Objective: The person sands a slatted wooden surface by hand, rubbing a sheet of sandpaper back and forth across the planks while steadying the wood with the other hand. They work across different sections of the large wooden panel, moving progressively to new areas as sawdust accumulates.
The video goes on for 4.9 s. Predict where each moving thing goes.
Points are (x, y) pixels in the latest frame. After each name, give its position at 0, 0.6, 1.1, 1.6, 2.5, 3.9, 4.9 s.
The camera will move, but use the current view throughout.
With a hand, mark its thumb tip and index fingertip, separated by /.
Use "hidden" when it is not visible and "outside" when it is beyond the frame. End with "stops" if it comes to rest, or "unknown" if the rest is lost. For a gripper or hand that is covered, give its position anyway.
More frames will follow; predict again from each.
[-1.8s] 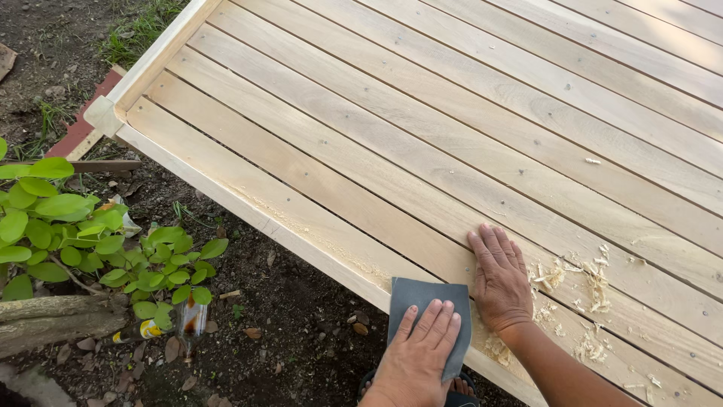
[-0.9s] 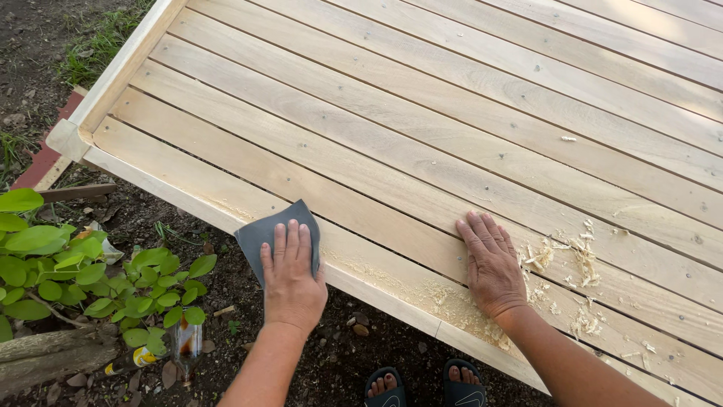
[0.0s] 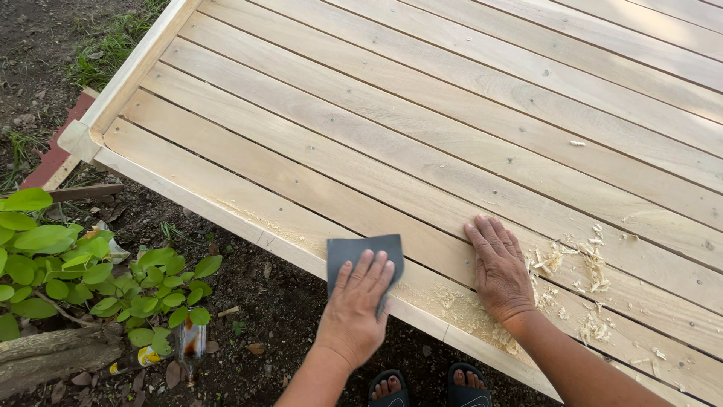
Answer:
dark gray sandpaper sheet: (364, 275) (295, 228) (295, 227) (294, 228) (310, 265) (339, 269) (460, 179)
left hand: (392, 297)/(394, 258) (326, 244)/(319, 214) (327, 244)/(319, 213) (329, 244)/(318, 213) (343, 282)/(332, 244) (363, 292)/(359, 259) (498, 206)/(478, 160)
right hand: (478, 251)/(468, 223) (376, 284)/(376, 284) (377, 285)/(380, 285) (374, 279)/(380, 281) (459, 252)/(463, 256) (504, 282)/(525, 241) (620, 288)/(663, 275)

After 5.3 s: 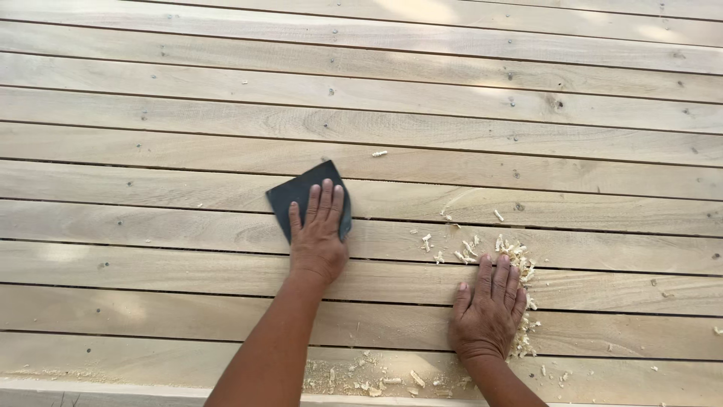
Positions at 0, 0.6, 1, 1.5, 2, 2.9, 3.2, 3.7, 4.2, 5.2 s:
dark gray sandpaper sheet: (311, 206) (323, 182) (427, 198) (397, 186) (357, 161) (387, 211) (209, 190) (242, 180) (223, 187) (308, 187)
left hand: (345, 227)/(337, 188) (360, 203)/(348, 162) (460, 228)/(444, 185) (438, 212)/(414, 166) (400, 175)/(376, 138) (402, 245)/(417, 216) (261, 189)/(238, 160) (269, 211)/(276, 166) (254, 215)/(259, 200) (336, 225)/(337, 229)
right hand: (464, 284)/(491, 255) (463, 284)/(490, 255) (460, 284)/(491, 256) (461, 287)/(489, 260) (459, 290)/(487, 264) (462, 288)/(490, 259) (461, 289)/(491, 259) (435, 265)/(477, 252) stops

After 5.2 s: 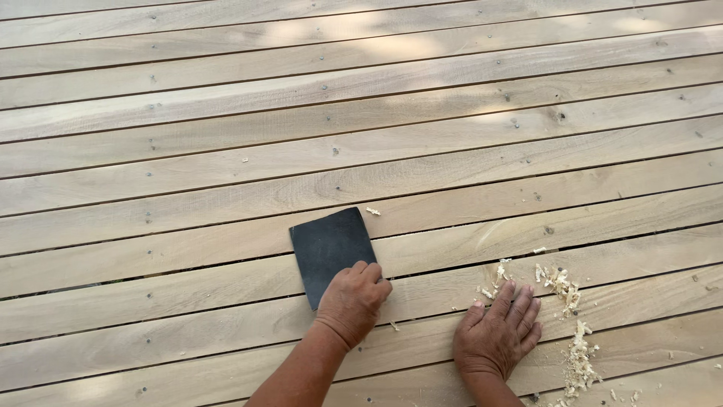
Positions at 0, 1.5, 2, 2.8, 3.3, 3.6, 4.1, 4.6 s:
dark gray sandpaper sheet: (336, 258) (337, 257) (367, 252) (264, 271) (262, 274) (271, 272) (278, 273) (278, 273)
left hand: (373, 291)/(375, 296) (378, 290)/(383, 292) (407, 285)/(413, 287) (297, 301)/(305, 302) (303, 297)/(312, 299) (315, 297)/(325, 297) stops

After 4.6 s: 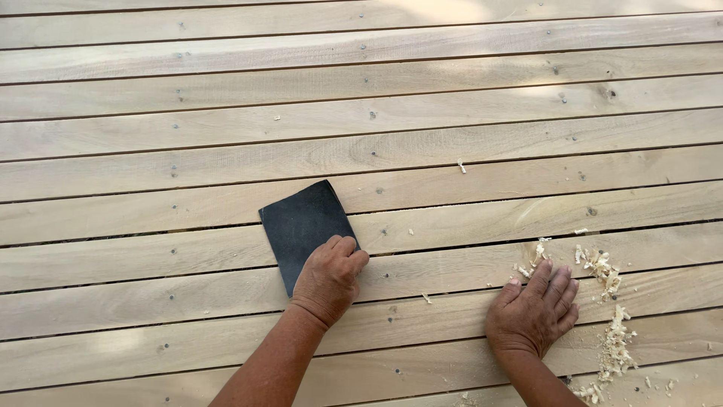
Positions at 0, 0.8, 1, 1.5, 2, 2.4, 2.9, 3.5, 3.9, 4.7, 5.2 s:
dark gray sandpaper sheet: (308, 236) (403, 222) (497, 209) (428, 219) (411, 219) (207, 243) (145, 249) (75, 245) (39, 259) outside (53, 209)
left hand: (345, 266)/(353, 268) (448, 256)/(456, 259) (558, 245)/(560, 245) (472, 254)/(482, 254) (449, 257)/(456, 260) (249, 269)/(256, 271) (181, 279)/(189, 281) (107, 281)/(110, 282) (78, 292)/(92, 287) (19, 253)/(21, 251) (89, 243)/(99, 240)
right hand: (512, 281)/(550, 261) (509, 282)/(548, 262) (491, 289)/(547, 265) (506, 284)/(547, 265) (512, 282)/(549, 262) (509, 277)/(550, 259) (305, 270)/(334, 238) stops

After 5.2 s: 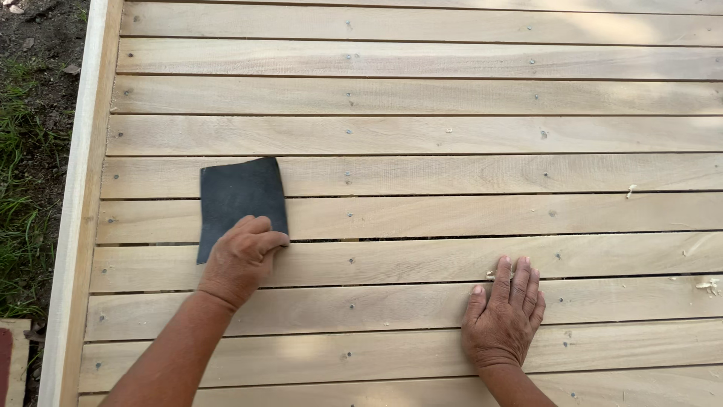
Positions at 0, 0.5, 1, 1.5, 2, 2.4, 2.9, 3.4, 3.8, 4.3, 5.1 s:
dark gray sandpaper sheet: (243, 209) (358, 205) (303, 207) (364, 207) (563, 196) (535, 199) (531, 201) (613, 196) (673, 192) (598, 198) (536, 201)
left hand: (273, 246)/(281, 243) (386, 243)/(394, 250) (340, 239)/(344, 241) (402, 240)/(407, 238) (603, 231)/(606, 235) (570, 231)/(575, 234) (565, 237)/(565, 237) (651, 231)/(658, 233) outside (634, 234)/(641, 236) (563, 237)/(568, 235)
right hand: (479, 287)/(510, 255) (478, 285)/(510, 255) (477, 287)/(510, 257) (532, 290)/(561, 253) (630, 277)/(661, 249) (706, 270)/outside (705, 271)/outside (706, 271)/outside (694, 268)/outside (707, 270)/outside (708, 269)/outside

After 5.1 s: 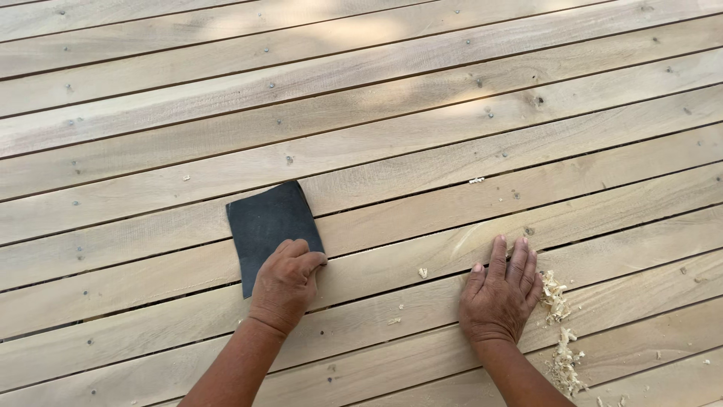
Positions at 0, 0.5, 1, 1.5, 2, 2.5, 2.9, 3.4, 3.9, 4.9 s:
dark gray sandpaper sheet: (276, 236) (377, 257) (244, 299) (224, 304) (238, 302) (274, 288) (268, 292) (276, 287) (286, 285) (252, 300)
left hand: (315, 267)/(321, 263) (414, 293)/(422, 296) (285, 323)/(296, 319) (265, 337)/(278, 324) (287, 328)/(294, 329) (310, 322)/(315, 327) (307, 324)/(313, 328) (312, 319)/(317, 324) (320, 317)/(326, 324) (301, 324)/(308, 330)

